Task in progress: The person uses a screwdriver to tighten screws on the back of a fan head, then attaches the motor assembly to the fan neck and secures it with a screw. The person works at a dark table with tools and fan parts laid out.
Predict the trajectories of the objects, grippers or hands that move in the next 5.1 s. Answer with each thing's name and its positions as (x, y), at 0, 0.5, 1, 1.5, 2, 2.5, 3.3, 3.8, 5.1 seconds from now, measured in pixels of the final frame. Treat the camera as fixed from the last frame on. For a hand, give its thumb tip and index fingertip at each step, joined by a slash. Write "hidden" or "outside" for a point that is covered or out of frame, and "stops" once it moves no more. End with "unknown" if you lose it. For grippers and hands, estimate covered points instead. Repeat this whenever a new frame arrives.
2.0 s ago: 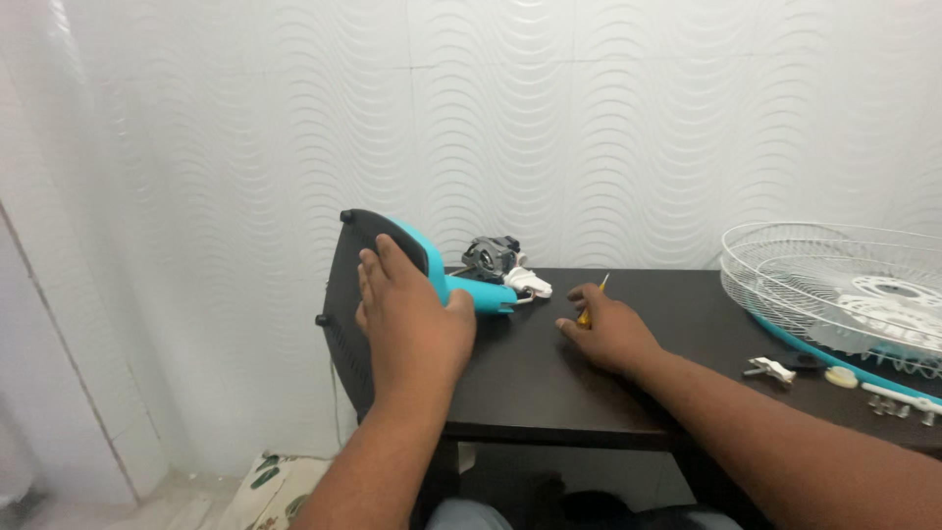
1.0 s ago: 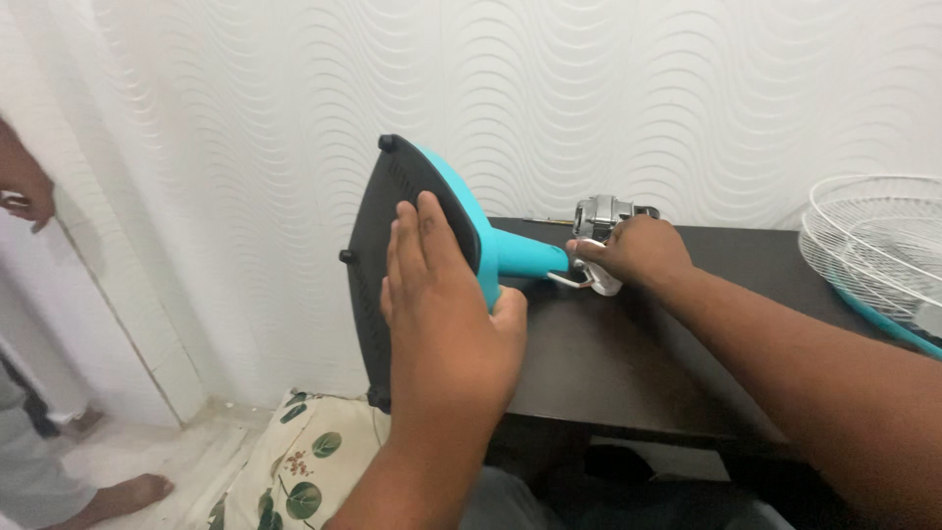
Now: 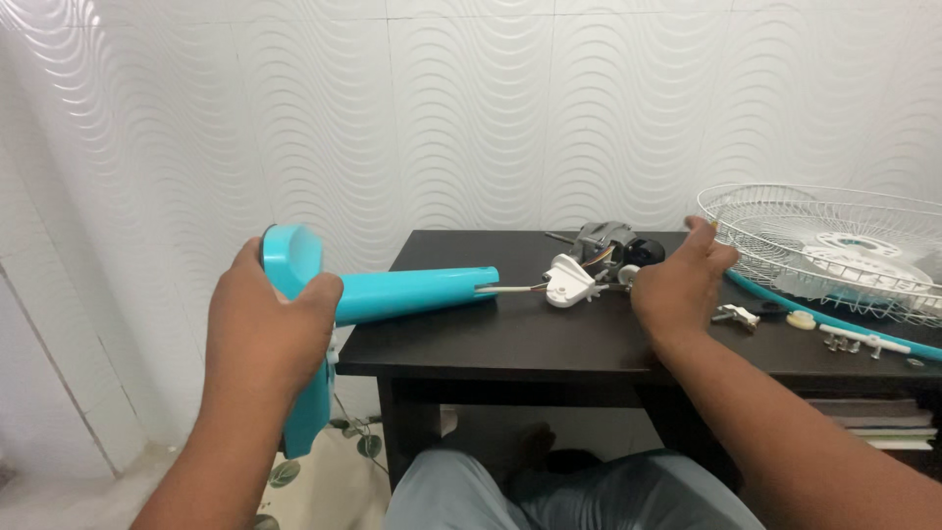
turquoise fan base with neck: (350, 299) (352, 291) (356, 284) (414, 277) (331, 281) (324, 287) (318, 290) (313, 287) (308, 305)
grey fan motor with white bracket: (605, 253) (605, 253) (609, 242) (604, 246) (604, 243) (598, 254) (601, 263) (605, 265) (617, 271)
yellow screwdriver: (638, 261) (655, 278) (673, 297) stops
left hand: (323, 288)/(290, 255) (326, 295)/(242, 213) (330, 291)/(282, 230) (386, 280)/(347, 248) (482, 303)/(470, 256) (497, 319)/(478, 267) (506, 323)/(470, 280) (502, 322)/(463, 284) (478, 329)/(465, 273)
right hand: (661, 271)/(697, 217) (630, 287)/(677, 272) (548, 293)/(552, 242) (546, 292)/(553, 268) (547, 297)/(556, 268) (533, 305)/(557, 262) (576, 247)/(624, 258) (577, 249)/(637, 250) (606, 251)/(674, 265)

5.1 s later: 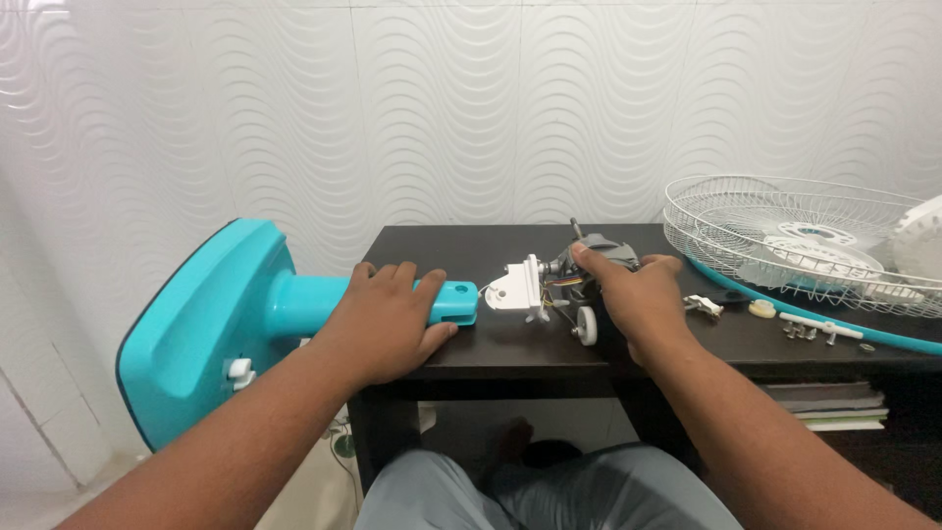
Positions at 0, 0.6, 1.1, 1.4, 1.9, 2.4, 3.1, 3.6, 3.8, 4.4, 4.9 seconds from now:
turquoise fan base with neck: (272, 309) (240, 332) (268, 476) (280, 458) (431, 471) (452, 470) (459, 469) (462, 476) (466, 476) stops
grey fan motor with white bracket: (592, 269) (591, 265) (571, 182) (533, 101) (470, 93) (462, 114) (457, 104) (447, 112) (444, 112) (427, 116) (423, 139)
left hand: (451, 330)/(437, 274) (437, 326)/(430, 236) (404, 365)/(362, 267) (371, 364)/(370, 281) (400, 386)/(455, 353) (425, 377)/(443, 315) (429, 315)/(459, 311) (454, 285)/(470, 337) (460, 282)/(468, 331) (465, 300)/(450, 282) (472, 295)/(460, 279)
right hand: (578, 249)/(646, 262) (592, 239)/(642, 249) (550, 184)/(637, 111) (535, 171)/(574, 80) (524, 154)/(552, 119) (502, 176)/(511, 103) (487, 121)/(548, 105) (472, 140)/(515, 103) (485, 135)/(537, 101) (466, 175)/(443, 79) (462, 200)/(392, 59)

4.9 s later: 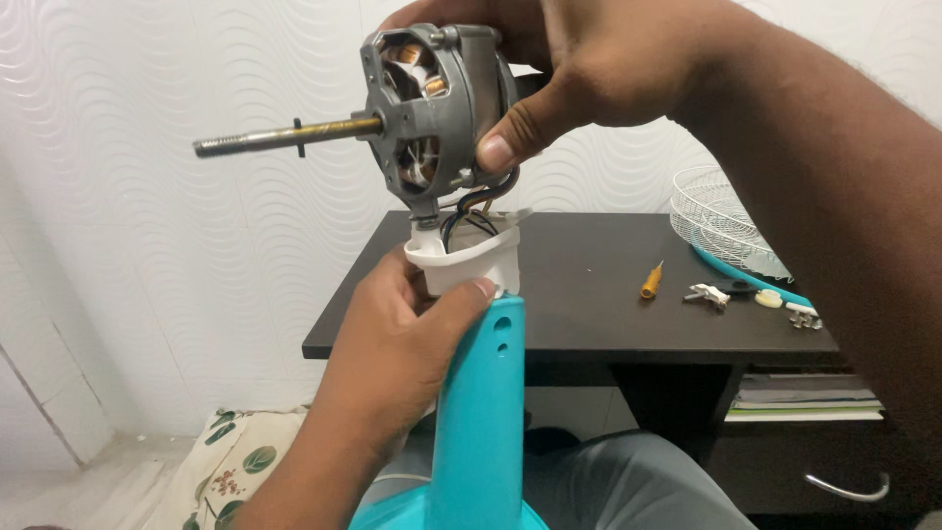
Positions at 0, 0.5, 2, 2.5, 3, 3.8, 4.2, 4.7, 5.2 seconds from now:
turquoise fan base with neck: (480, 449) (474, 450) (463, 393) (477, 395) (463, 393) (470, 378) stops
grey fan motor with white bracket: (442, 115) (427, 108) (433, 153) (444, 160) (425, 167) (422, 173) (433, 177) (424, 176) (431, 170)
left hand: (485, 276)/(471, 261) (480, 214)/(476, 227) (472, 234)/(483, 250) (468, 243)/(487, 256) (452, 236)/(472, 249) (451, 238)/(475, 243) (465, 232)/(483, 245) (448, 226)/(474, 241) (447, 220)/(478, 240)
right hand: (481, 178)/(411, 32) (476, 144)/(501, 99) (433, 423)/(445, 340) (444, 425)/(462, 345) (425, 419)/(447, 358) (437, 406)/(455, 365) (444, 403)/(458, 359) (434, 404)/(457, 353) (434, 404)/(460, 355)

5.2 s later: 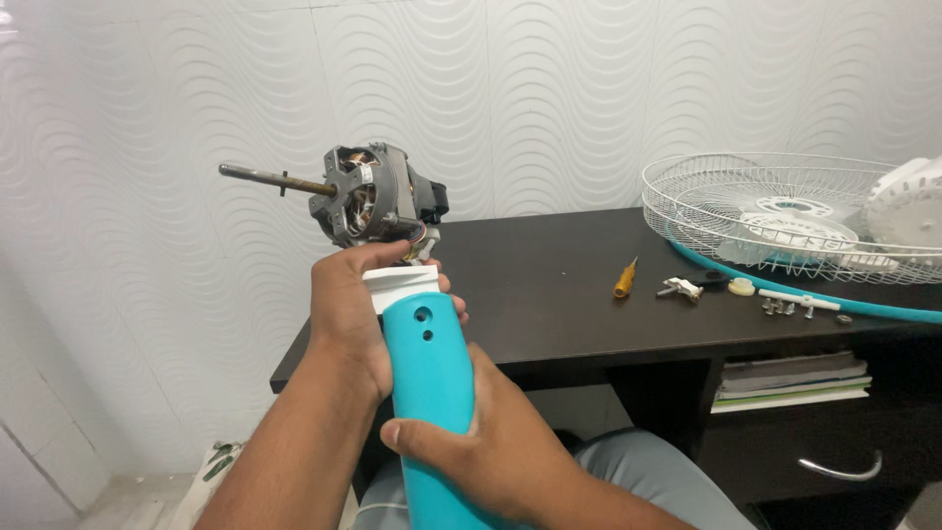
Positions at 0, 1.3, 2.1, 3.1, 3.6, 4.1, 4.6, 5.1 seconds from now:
turquoise fan base with neck: (434, 400) (466, 433) (455, 432) (453, 429) (449, 431) (449, 431) (457, 430) (474, 432)
grey fan motor with white bracket: (374, 196) (415, 198) (392, 204) (381, 202) (378, 197) (378, 192) (399, 190) (413, 187)
metal bolt: (665, 291) (665, 291) (665, 291) hidden hidden hidden (480, 300) (467, 317)
left hand: (396, 244)/(429, 261) (435, 238)/(463, 262) (410, 241)/(443, 260) (398, 237)/(441, 257) (391, 233)/(443, 254) (391, 229)/(441, 252) (408, 231)/(450, 256) (427, 225)/(459, 237)
right hand: (391, 436)/(424, 379) (612, 289)/(627, 293) (684, 299)/(706, 296) (700, 280)/(717, 287) (695, 292)/(708, 289) (694, 289)/(699, 285) (498, 311)/(496, 307) (478, 321)/(477, 308)

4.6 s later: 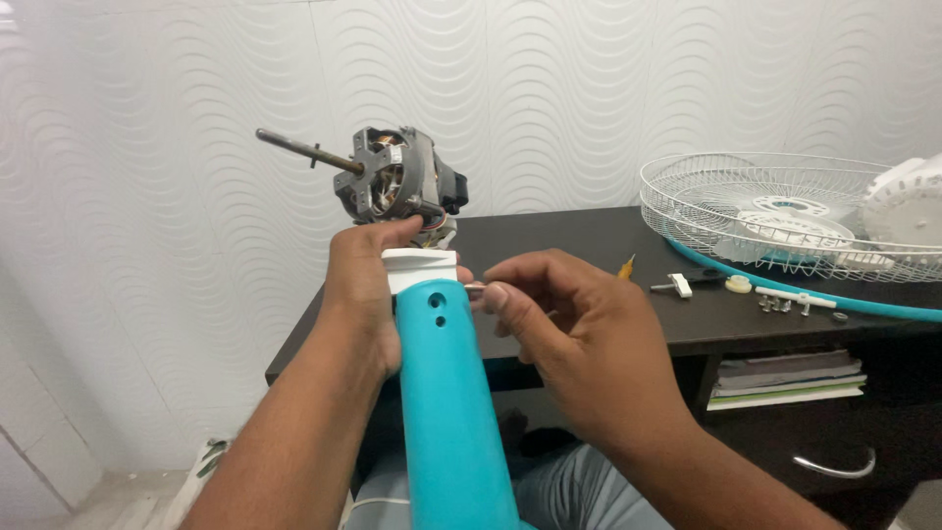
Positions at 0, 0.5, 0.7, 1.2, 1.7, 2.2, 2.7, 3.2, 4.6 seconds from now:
turquoise fan base with neck: (452, 420) (469, 421) (468, 426) (469, 431) (474, 436) (521, 507) (505, 414) (504, 424) (414, 436)
grey fan motor with white bracket: (395, 178) (409, 174) (403, 174) (401, 175) (416, 176) (443, 185) (411, 204) (400, 226) (435, 163)
metal bolt: (477, 287) (463, 303) (459, 302) hidden hidden hidden hidden hidden hidden
left hand: (404, 219)/(446, 246) (423, 214)/(456, 226) (422, 212)/(455, 225) (420, 219)/(453, 227) (444, 226)/(473, 240) (486, 266)/(408, 258) (489, 363)/(465, 302) (514, 371)/(474, 300) (456, 323)/(412, 227)
right hand: (494, 300)/(492, 296) (474, 310)/(473, 297) (466, 308)/(471, 293) (465, 301)/(479, 291) (479, 294)/(459, 331) (489, 296)/(469, 330) (483, 307)/(459, 323) (523, 305)/(506, 319) (454, 172)/(394, 203)

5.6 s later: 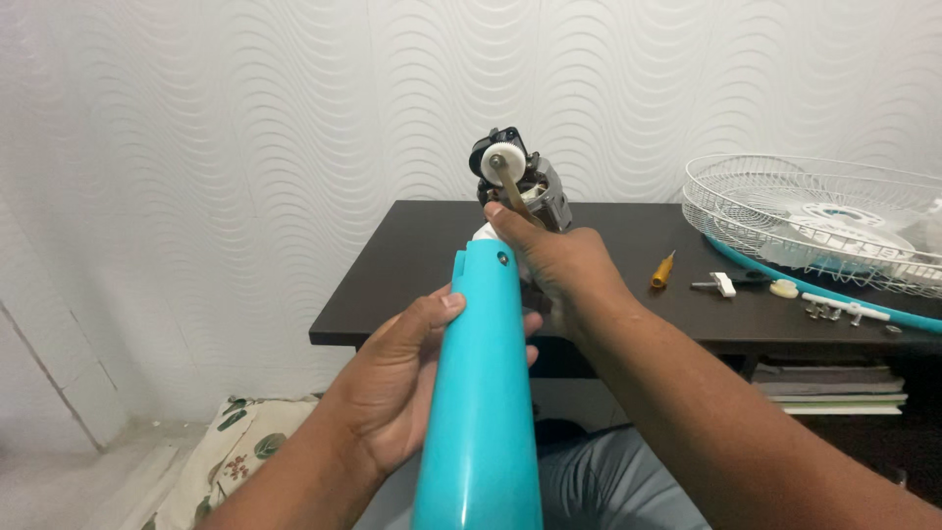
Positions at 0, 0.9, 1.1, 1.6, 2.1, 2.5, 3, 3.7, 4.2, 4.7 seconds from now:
turquoise fan base with neck: (481, 412) (480, 433) (478, 427) (480, 439) (480, 430) (480, 431) (492, 435) (493, 448) stops
grey fan motor with white bracket: (523, 184) (478, 224) (473, 229) (483, 227) (484, 223) (481, 223) (473, 217) stops
small metal nut: (893, 330) (893, 330) (893, 330) hidden hidden hidden (475, 284) stops
left hand: (460, 299)/(499, 293) (467, 304)/(510, 319) (469, 300)/(520, 315) (474, 309)/(515, 327) (471, 308)/(515, 326) (470, 309)/(514, 325) (468, 304)/(509, 322) (468, 311)/(504, 328) stops
right hand: (495, 204)/(501, 238) (499, 255)/(507, 278) (498, 255)/(502, 283) (862, 279)/(876, 274) (881, 330)/(884, 330) (856, 272)/(866, 272) (491, 279)/(483, 264) (487, 291)/(489, 282) (495, 291)/(496, 279) (491, 294)/(484, 282)

